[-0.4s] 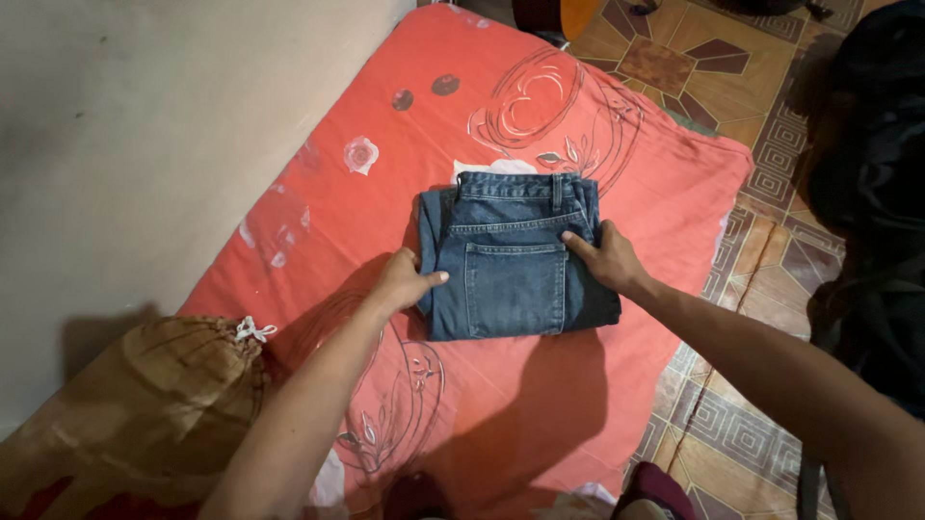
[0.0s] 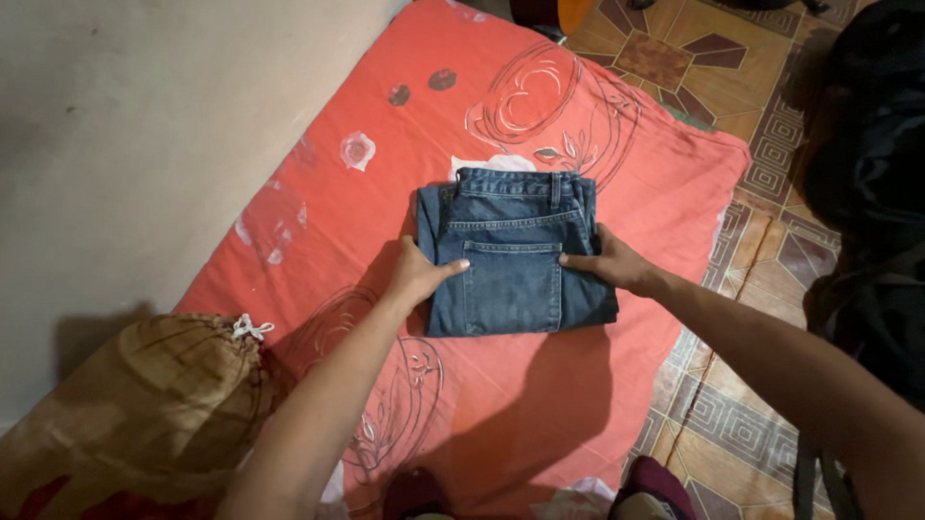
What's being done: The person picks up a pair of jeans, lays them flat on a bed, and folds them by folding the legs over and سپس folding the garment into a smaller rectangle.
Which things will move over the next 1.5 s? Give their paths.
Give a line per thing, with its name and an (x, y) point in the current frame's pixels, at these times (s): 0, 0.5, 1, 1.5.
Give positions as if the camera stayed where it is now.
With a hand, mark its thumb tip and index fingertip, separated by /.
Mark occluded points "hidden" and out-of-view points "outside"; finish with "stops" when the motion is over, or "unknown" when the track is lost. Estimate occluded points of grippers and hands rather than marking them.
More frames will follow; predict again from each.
folded blue jeans: (515, 251) (512, 256) (501, 252) (240, 329)
left hand: (463, 262)/(415, 239) (459, 271)/(428, 265) (439, 266)/(426, 238) (179, 409)/(150, 398)
right hand: (563, 258)/(574, 232) (561, 257)/(576, 231) (568, 244)/(564, 215) (303, 271)/(279, 232)

